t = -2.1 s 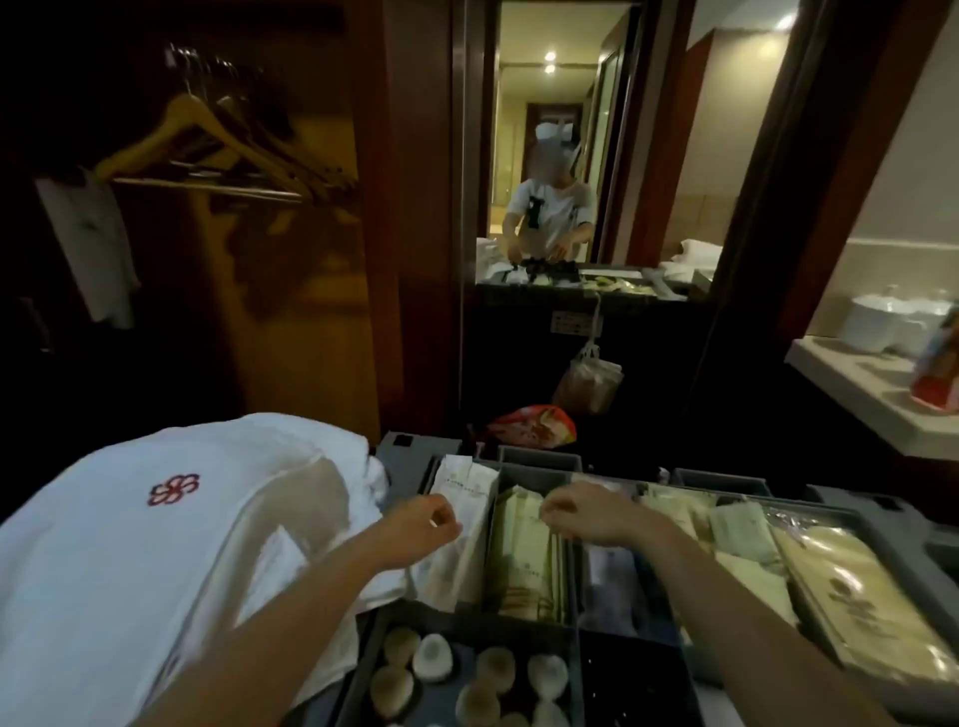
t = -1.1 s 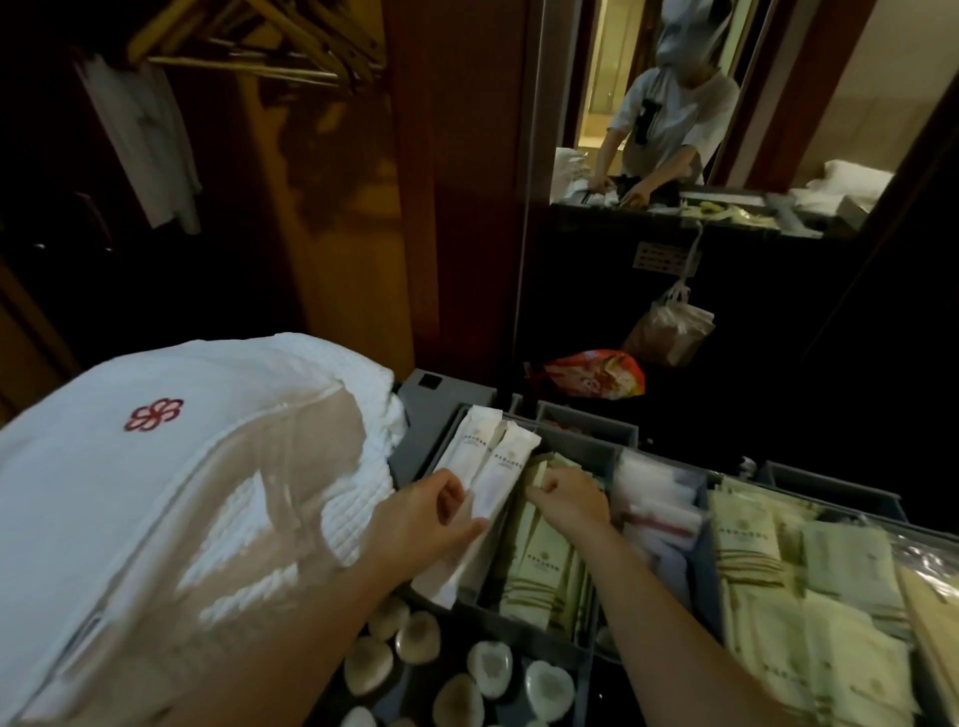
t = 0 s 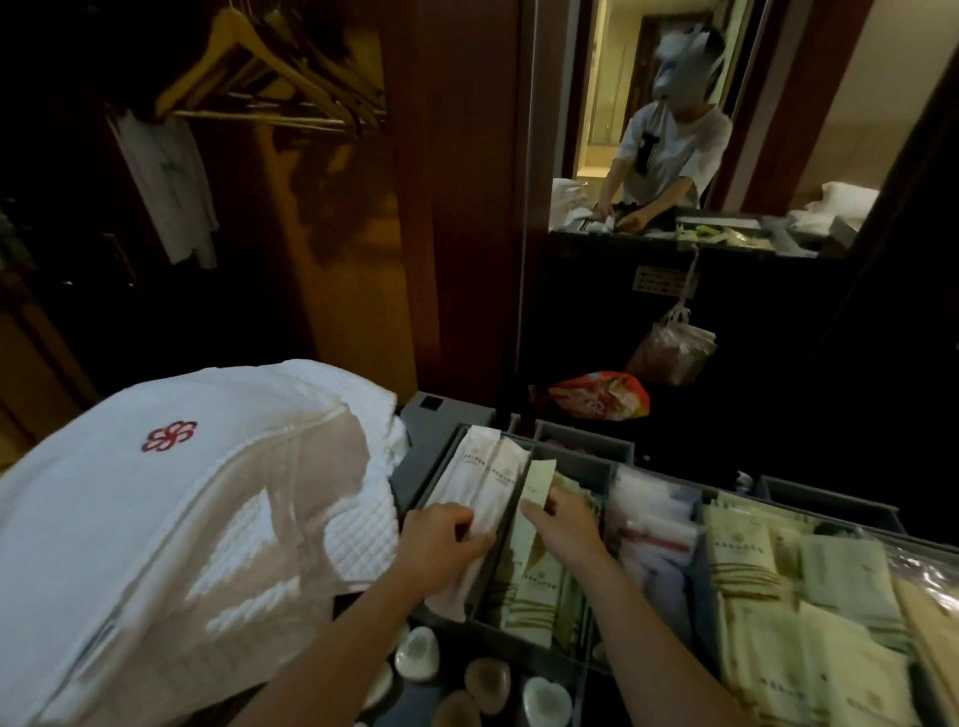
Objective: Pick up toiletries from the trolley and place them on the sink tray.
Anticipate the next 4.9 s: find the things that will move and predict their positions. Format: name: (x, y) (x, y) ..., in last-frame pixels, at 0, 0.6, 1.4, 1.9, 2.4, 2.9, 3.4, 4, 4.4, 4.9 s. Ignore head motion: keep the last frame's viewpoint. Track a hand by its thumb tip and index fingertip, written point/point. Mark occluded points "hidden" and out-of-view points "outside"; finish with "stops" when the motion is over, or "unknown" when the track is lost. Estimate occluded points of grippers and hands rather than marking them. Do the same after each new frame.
long white toiletry packet: (481, 520) (428, 500) outside outside hidden hidden hidden hidden hidden hidden
long pale green toiletry packet: (527, 540) (520, 512) outside outside hidden hidden hidden hidden hidden hidden
left hand: (490, 531)/(458, 544) (440, 487)/(450, 499) outside outside unknown
right hand: (519, 501)/(514, 502) (538, 465)/(532, 465) (69, 566)/(67, 559) outside unknown

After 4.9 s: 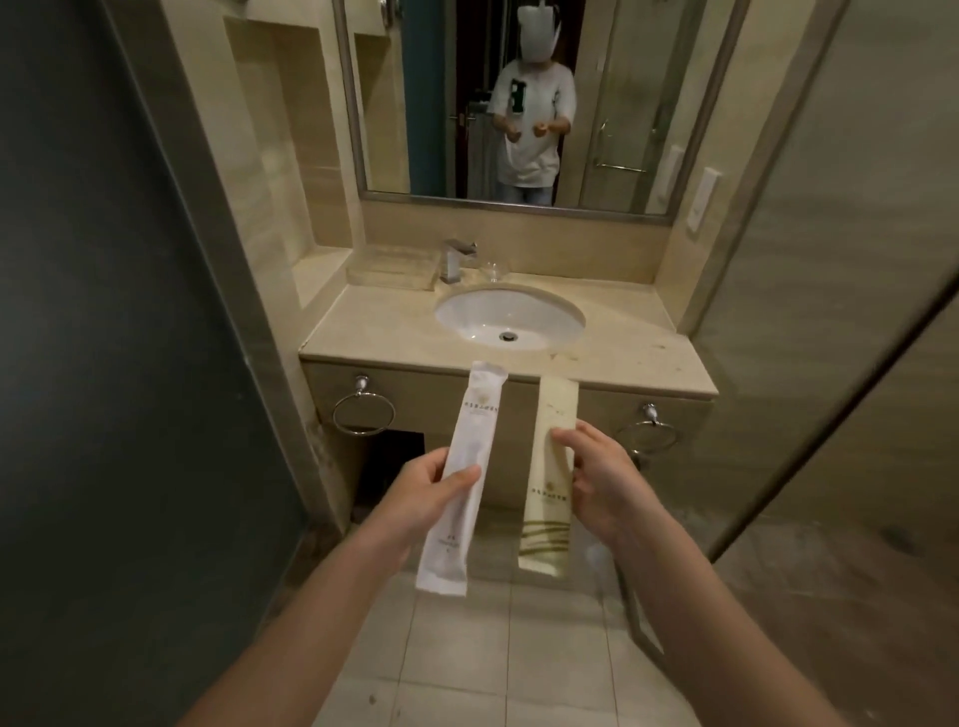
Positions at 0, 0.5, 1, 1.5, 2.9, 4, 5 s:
long white toiletry packet: (465, 477) (478, 331) (467, 278) (429, 241) (431, 250) (424, 254) (407, 259)
long pale green toiletry packet: (550, 475) (508, 322) (494, 272) (447, 242) (439, 253) (432, 257) (416, 262)
left hand: (480, 464)/(481, 454) (485, 322)/(490, 324) (469, 269)/(475, 271) (429, 233)/(437, 238) (403, 269)/(401, 274) (386, 287)/(385, 288) (393, 266)/(399, 272)
right hand: (545, 431)/(535, 427) (508, 296)/(502, 293) (492, 253)/(488, 253) (449, 229)/(445, 227) (438, 246)/(434, 246) (431, 251)/(428, 250) (415, 253)/(410, 258)

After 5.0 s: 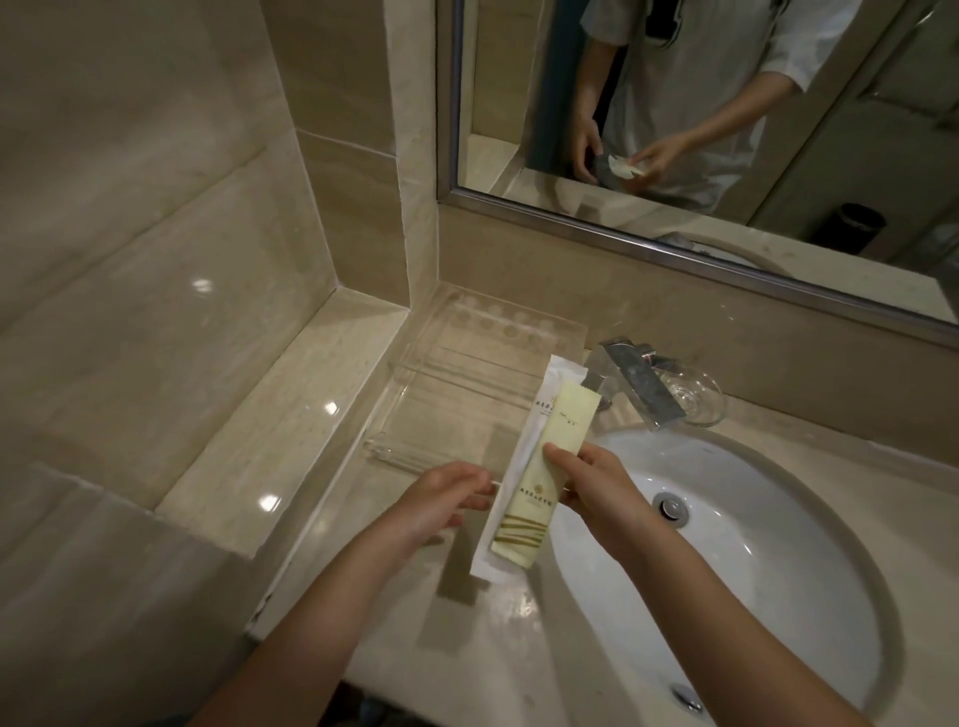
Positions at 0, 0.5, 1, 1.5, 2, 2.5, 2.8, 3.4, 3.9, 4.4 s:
long white toiletry packet: (523, 465) (494, 461) (439, 431) (434, 434) (467, 444) (448, 447) (444, 446) (453, 455) stops
long pale green toiletry packet: (544, 474) (520, 461) (532, 443) (513, 445) (546, 424) (514, 437) (523, 431) (459, 416) (451, 410) (458, 421)
left hand: (485, 471)/(497, 478) (509, 477)/(515, 469) (464, 448)/(469, 442) (461, 443)/(464, 443) (449, 446)/(450, 422) (464, 470)/(463, 427) (466, 467)/(461, 430) (435, 412)/(436, 410) (435, 403)/(414, 396) (437, 419)/(424, 407)
right hand: (547, 448)/(531, 447) (508, 449)/(498, 448) (521, 445)/(510, 445) (505, 452)/(499, 463) (538, 429)/(536, 434) (508, 445)/(515, 455) (521, 437)/(517, 435) (481, 440)/(482, 414) (498, 458)/(482, 420) (515, 462)/(499, 443)

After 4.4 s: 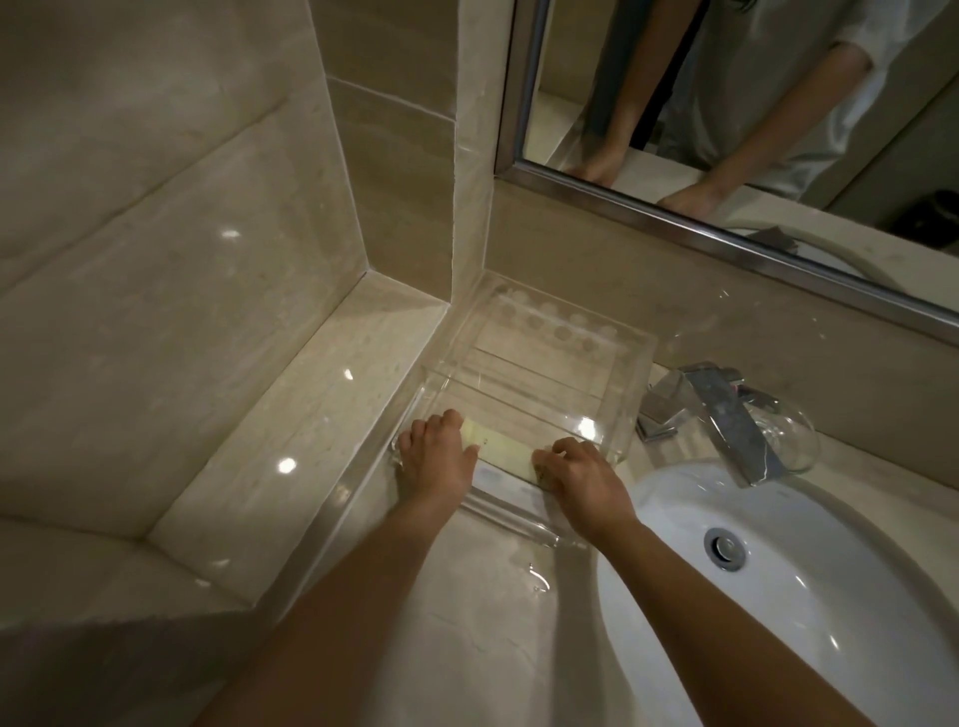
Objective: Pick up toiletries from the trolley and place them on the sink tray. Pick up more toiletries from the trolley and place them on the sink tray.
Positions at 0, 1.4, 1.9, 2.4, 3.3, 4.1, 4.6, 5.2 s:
long pale green toiletry packet: (502, 451) outside hidden hidden hidden hidden hidden hidden
left hand: (474, 437)/(459, 420) outside unknown
right hand: (560, 495)/(542, 471) outside unknown

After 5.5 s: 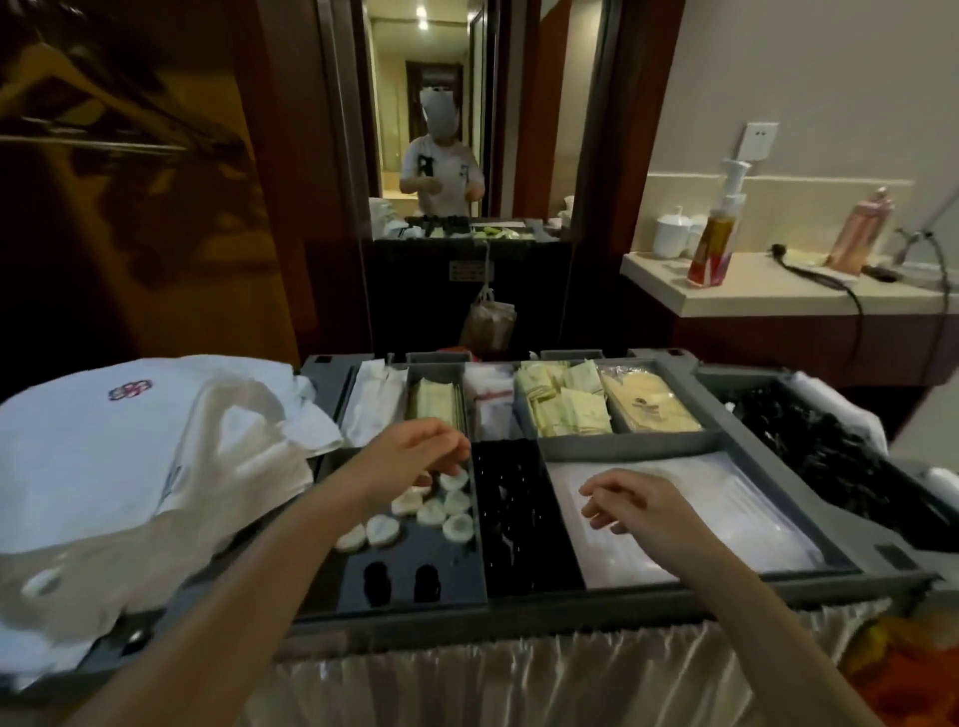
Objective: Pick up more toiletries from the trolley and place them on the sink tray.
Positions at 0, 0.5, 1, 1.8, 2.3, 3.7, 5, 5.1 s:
frosted razor kit packet: hidden hidden hidden (496, 430) (494, 422) (479, 362) (446, 415) (445, 413)
left hand: (449, 435)/(468, 451) (448, 421)/(452, 428) (469, 416)/(474, 416) (457, 419)/(463, 420) (457, 417)/(462, 421) (451, 366)/(468, 385) (436, 394)/(440, 401) (438, 392)/(440, 401)
right hand: (596, 492)/(580, 497) (518, 427)/(515, 425) (484, 425)/(477, 408) (479, 432)/(472, 419) (479, 423)/(488, 412) (502, 350)/(492, 361) (493, 396)/(489, 382) (496, 395)/(491, 373)

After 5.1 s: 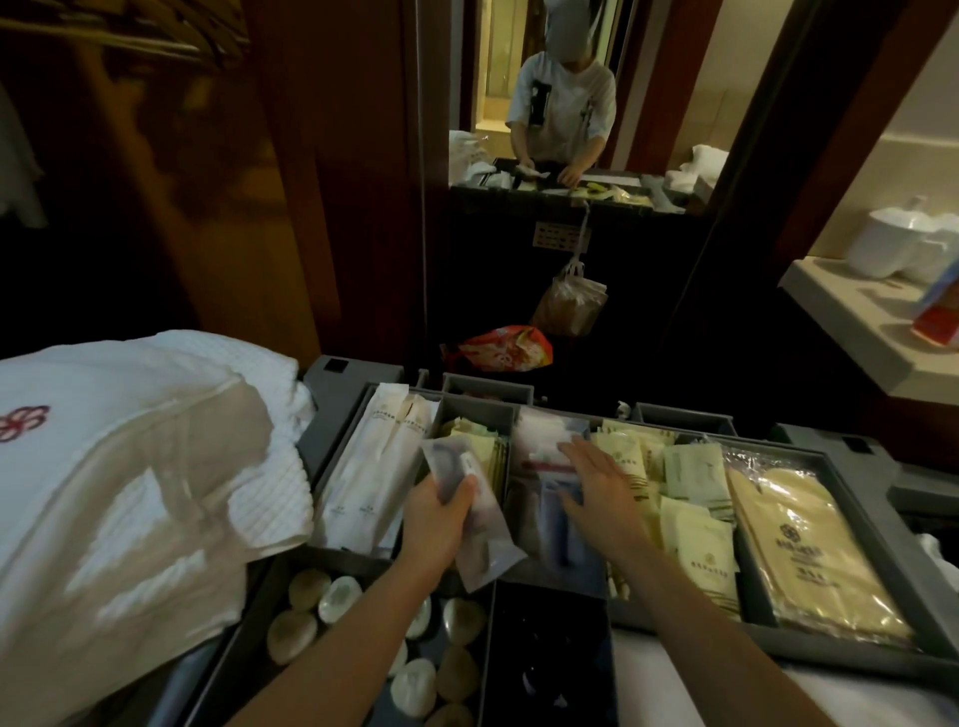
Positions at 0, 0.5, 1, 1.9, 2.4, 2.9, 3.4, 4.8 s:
frosted razor kit packet: (472, 513) (474, 513) (476, 515) (477, 516) (441, 462) (366, 533) outside hidden
frosted vanity kit with red nail file: (547, 454) (547, 454) (545, 450) (556, 460) (512, 451) (456, 485) outside hidden
left hand: (467, 473)/(468, 491) (471, 475)/(474, 487) (473, 478)/(475, 493) (479, 483)/(476, 497) (446, 429)/(472, 419) (335, 476)/(356, 465) unknown
right hand: (557, 482)/(556, 441) (556, 487)/(557, 439) (554, 491)/(555, 452) (554, 465)/(551, 458) (508, 453)/(492, 447) (460, 496)/(445, 489) outside unknown

